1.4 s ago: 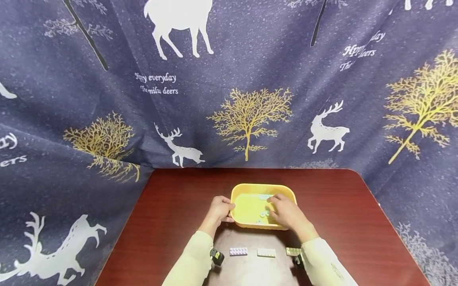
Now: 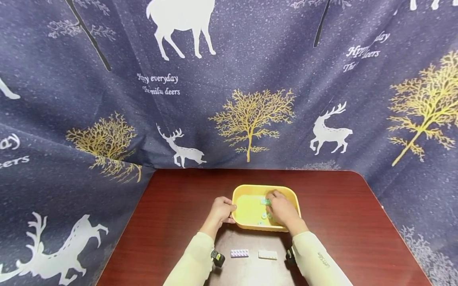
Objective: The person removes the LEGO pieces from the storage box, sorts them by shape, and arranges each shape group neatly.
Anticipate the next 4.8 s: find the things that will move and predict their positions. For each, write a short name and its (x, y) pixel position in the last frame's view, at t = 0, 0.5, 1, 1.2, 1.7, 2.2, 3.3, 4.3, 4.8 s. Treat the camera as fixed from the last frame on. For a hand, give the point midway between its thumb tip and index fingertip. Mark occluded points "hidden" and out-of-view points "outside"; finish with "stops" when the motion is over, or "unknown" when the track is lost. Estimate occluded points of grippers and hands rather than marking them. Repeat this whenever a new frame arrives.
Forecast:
green rectangular LEGO brick: (266, 201) (266, 204) (269, 204) (272, 202) (277, 200) (285, 203) (304, 219) (316, 239) (320, 242)
right hand: (267, 204) (267, 207) (269, 206) (271, 204) (276, 201) (282, 204) (300, 221) (314, 240) (318, 245)

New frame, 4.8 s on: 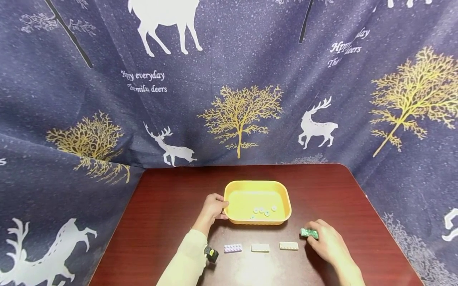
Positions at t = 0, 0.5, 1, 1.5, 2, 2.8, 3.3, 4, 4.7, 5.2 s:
green rectangular LEGO brick: (309, 234) (311, 238) (312, 241) stops
right hand: (308, 236) (310, 240) (312, 245) (312, 245) (313, 234) (284, 211) (272, 208) (263, 205) (256, 206) (255, 209)

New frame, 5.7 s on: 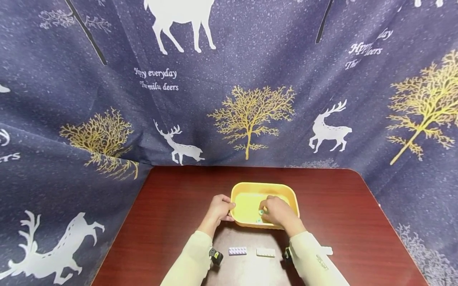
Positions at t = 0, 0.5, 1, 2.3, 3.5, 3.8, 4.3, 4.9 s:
small round green LEGO piece: (261, 212) (263, 207) (263, 204) (250, 227) (240, 262) (241, 266) (241, 269) (241, 270)
right hand: (262, 215) (262, 210) (263, 206) (249, 230) (240, 265) (241, 271) (242, 274) (241, 275)

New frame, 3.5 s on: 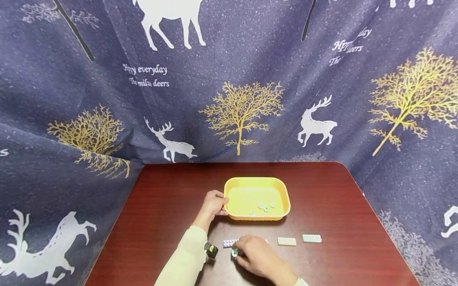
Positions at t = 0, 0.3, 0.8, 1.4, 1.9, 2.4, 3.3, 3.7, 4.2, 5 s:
right hand: (234, 257) (235, 263) (236, 266) (235, 267) (235, 264) (239, 241) (247, 213) (247, 208) (247, 208) (249, 212)

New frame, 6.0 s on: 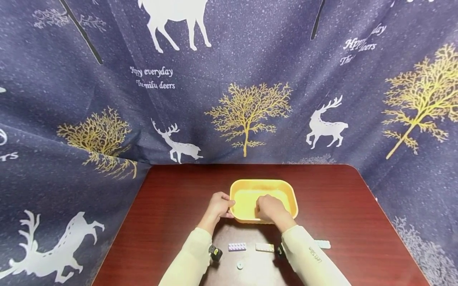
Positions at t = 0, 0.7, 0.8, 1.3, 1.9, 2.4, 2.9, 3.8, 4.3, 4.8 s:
small round green LEGO piece: hidden (264, 208) (264, 207) (267, 206) (264, 208) (262, 214) (259, 229) (255, 246) (256, 251) (256, 257)
right hand: (262, 214) (261, 212) (261, 212) (262, 209) (260, 210) (257, 216) (256, 232) (253, 249) (253, 256) (253, 261)

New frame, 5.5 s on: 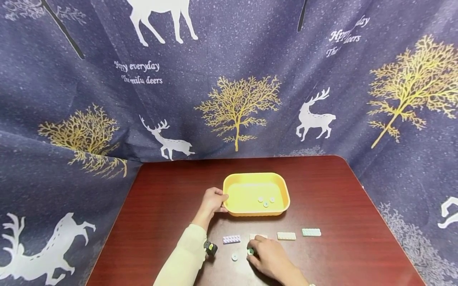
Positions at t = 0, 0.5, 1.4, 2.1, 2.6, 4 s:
right hand: (248, 256) (248, 256) (249, 247) (251, 225) (256, 213) (257, 199)

